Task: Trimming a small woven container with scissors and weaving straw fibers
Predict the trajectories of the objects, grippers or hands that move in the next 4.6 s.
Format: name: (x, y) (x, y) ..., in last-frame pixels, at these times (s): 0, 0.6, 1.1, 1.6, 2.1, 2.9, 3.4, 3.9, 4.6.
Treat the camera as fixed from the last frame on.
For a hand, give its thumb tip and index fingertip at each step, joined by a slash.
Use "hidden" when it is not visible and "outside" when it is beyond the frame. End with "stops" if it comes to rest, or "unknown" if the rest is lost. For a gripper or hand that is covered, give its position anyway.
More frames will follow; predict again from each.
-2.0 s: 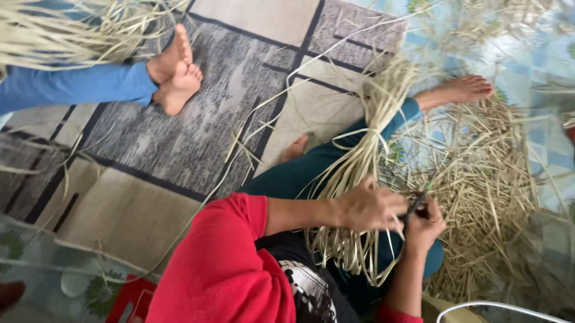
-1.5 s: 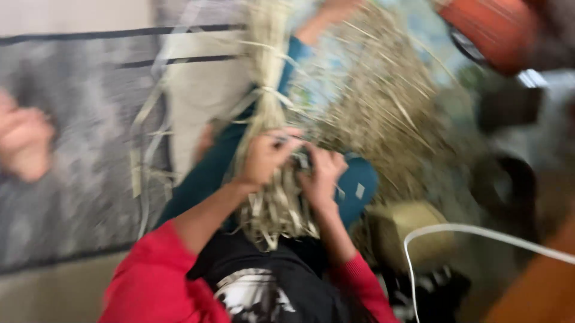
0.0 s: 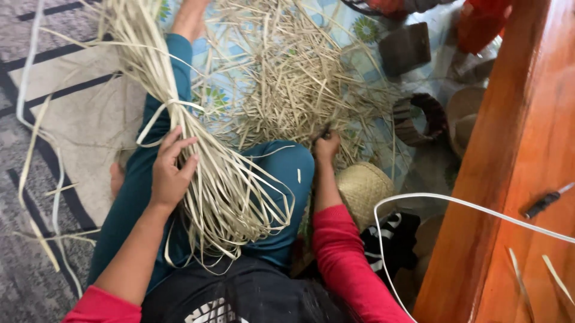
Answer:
black-handled scissors: (325, 132) (284, 130) (258, 131) (258, 130) (258, 132) (258, 130) (316, 129) hidden hidden
pale curved straw strip: (27, 166) (27, 166) (27, 166) (32, 190) outside outside outside (54, 182) (65, 182)
left hand: (196, 156)/(195, 138) (201, 232)/(205, 215) (108, 200)/(104, 189) (34, 207)/(17, 207) outside outside outside (48, 189)/(28, 170) (285, 208)/(295, 183)
right hand: (319, 135)/(323, 130) (268, 135)/(277, 127) (249, 151)/(264, 133) (247, 154)/(262, 139) (251, 156)/(264, 140) (250, 152)/(262, 136) (309, 135)/(316, 128) (309, 156)/(314, 154) (317, 143)/(321, 141)

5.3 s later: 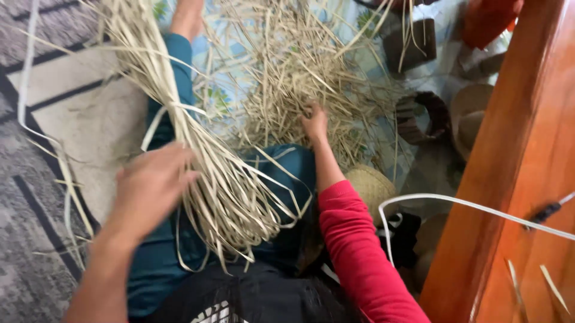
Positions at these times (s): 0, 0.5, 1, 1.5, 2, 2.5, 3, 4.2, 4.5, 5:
thin pale straw strip: hidden hidden (185, 157) (183, 196) (201, 192) (220, 170) (257, 183) (267, 189) (223, 166) (228, 192)
left hand: (197, 175)/(195, 155) (77, 182)/(81, 174) (201, 171)/(203, 160) (114, 186)/(132, 182) (202, 208)/(206, 221) (217, 196)/(225, 202) (239, 220)/(259, 210) (208, 221)/(219, 210) (174, 194)/(182, 210) (189, 189)/(194, 181)
right hand: (300, 114)/(307, 104) (300, 89)/(303, 90) (201, 172)/(202, 179) (244, 189)/(237, 194) (207, 208)/(193, 191) (220, 178)/(213, 170) (261, 152)/(255, 148) (317, 142)/(311, 146) (289, 148)/(281, 146) (242, 185)/(237, 185)

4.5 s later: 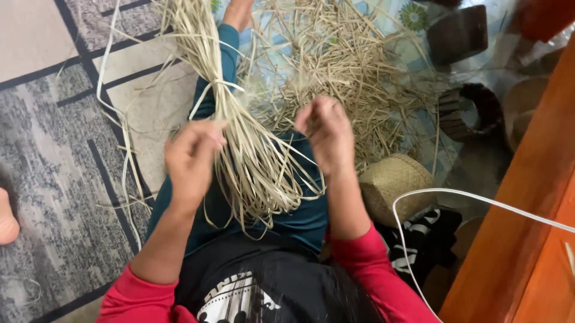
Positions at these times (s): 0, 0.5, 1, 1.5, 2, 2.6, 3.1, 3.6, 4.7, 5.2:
thin pale straw strip: (261, 112) (263, 141) (233, 148) (207, 169) (269, 132) (272, 133) (280, 130) (279, 128) (269, 144) (266, 144)
left hand: (217, 129)/(222, 145) (229, 133)/(234, 128) (224, 132)/(229, 130) (167, 117)/(185, 117) (272, 168)/(269, 145) (272, 163)/(265, 143) (275, 157)/(265, 137) (269, 149)/(268, 140) (272, 165)/(265, 147) (271, 163)/(265, 146)
right hand: (323, 103)/(315, 103) (276, 134)/(271, 134) (242, 174)/(241, 168) (227, 192)/(229, 192) (271, 152)/(272, 155) (269, 150)/(270, 148) (275, 144)/(275, 144) (274, 146)/(275, 143) (273, 150)/(269, 153) (268, 152)/(267, 155)

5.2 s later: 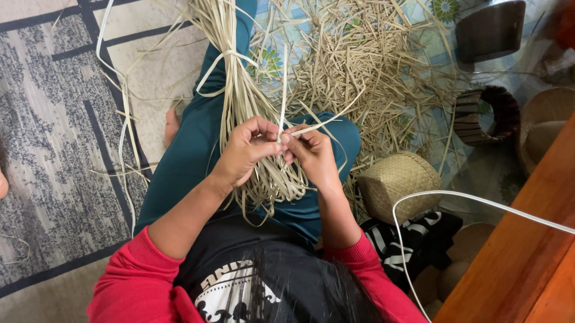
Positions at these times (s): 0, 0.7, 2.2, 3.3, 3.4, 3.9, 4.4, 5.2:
thin pale straw strip: (281, 128) (283, 122) (252, 78) (206, 16) (213, 17) (228, 24) (223, 28) (213, 23)
long pale straw strip: hidden hidden hidden hidden hidden hidden (397, 20) outside
left hand: (284, 149)/(280, 130) (280, 146)/(275, 128) (240, 98)/(242, 110) (198, 37)/(197, 40) (202, 44)/(207, 43) (212, 49)/(218, 50) (207, 50)/(213, 51) (203, 60)/(208, 59)
right hand: (283, 137)/(282, 140) (282, 136)/(283, 137) (352, 125)/(353, 121) (315, 74)/(318, 78) (329, 58)/(327, 64) (375, 54)/(375, 38) (372, 32)/(372, 32) outside

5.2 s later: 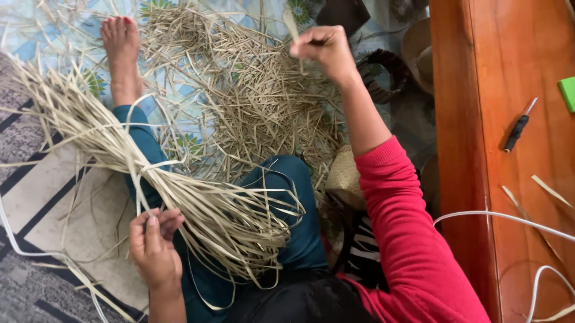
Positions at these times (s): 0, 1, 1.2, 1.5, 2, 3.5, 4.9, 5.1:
thin pale straw strip: (138, 184) (256, 176) (265, 187) (251, 178) (261, 185) (252, 203) (177, 237) (186, 231)
long pale straw strip: (294, 34) (261, 119) (264, 127) (277, 156) (266, 159) (249, 177) (160, 232) (159, 227)
left hand: (151, 220)/(155, 213) (260, 193)/(259, 190) (265, 203)/(262, 199) (258, 206)/(255, 201) (272, 214)/(269, 210) (255, 220)/(253, 216) (160, 230)/(157, 228) (178, 227)/(174, 222)
right hand: (291, 49)/(292, 50) (259, 132)/(253, 130) (265, 146)/(259, 142) (266, 181)/(258, 177) (268, 195)/(262, 193) (256, 203)/(250, 193) (295, 180)/(297, 180) (290, 189)/(289, 187)

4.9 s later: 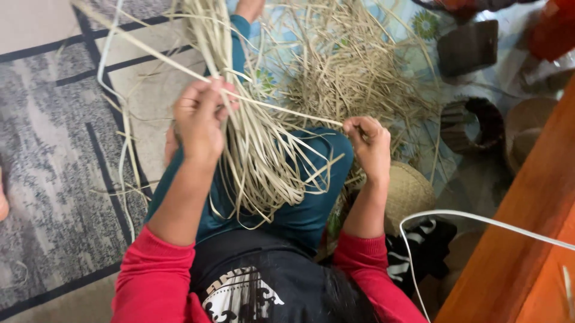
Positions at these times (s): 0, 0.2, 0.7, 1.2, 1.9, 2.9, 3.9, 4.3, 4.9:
thin pale straw strip: (225, 100) (235, 98) (224, 100) (221, 101) (274, 94) (283, 119) (273, 123) (288, 121) (290, 125)
long pale straw strip: (216, 86) (217, 83) (213, 85) (204, 86) (389, 77) (284, 104) (279, 94) (292, 95) (286, 102)
left hand: (217, 83)/(216, 81) (232, 89)/(231, 84) (220, 86)/(221, 83) (220, 88)/(218, 82) (272, 115)/(269, 106) (285, 141)/(283, 140) (275, 138)/(272, 135) (288, 142)/(287, 139) (291, 143)/(291, 144)
right hand: (344, 125)/(346, 127) (333, 135)/(333, 132) (319, 137)/(318, 139) (328, 138)/(329, 137) (332, 115)/(329, 115) (286, 127)/(279, 121) (273, 151)/(274, 135) (288, 135)/(287, 131) (292, 135)/(290, 127)

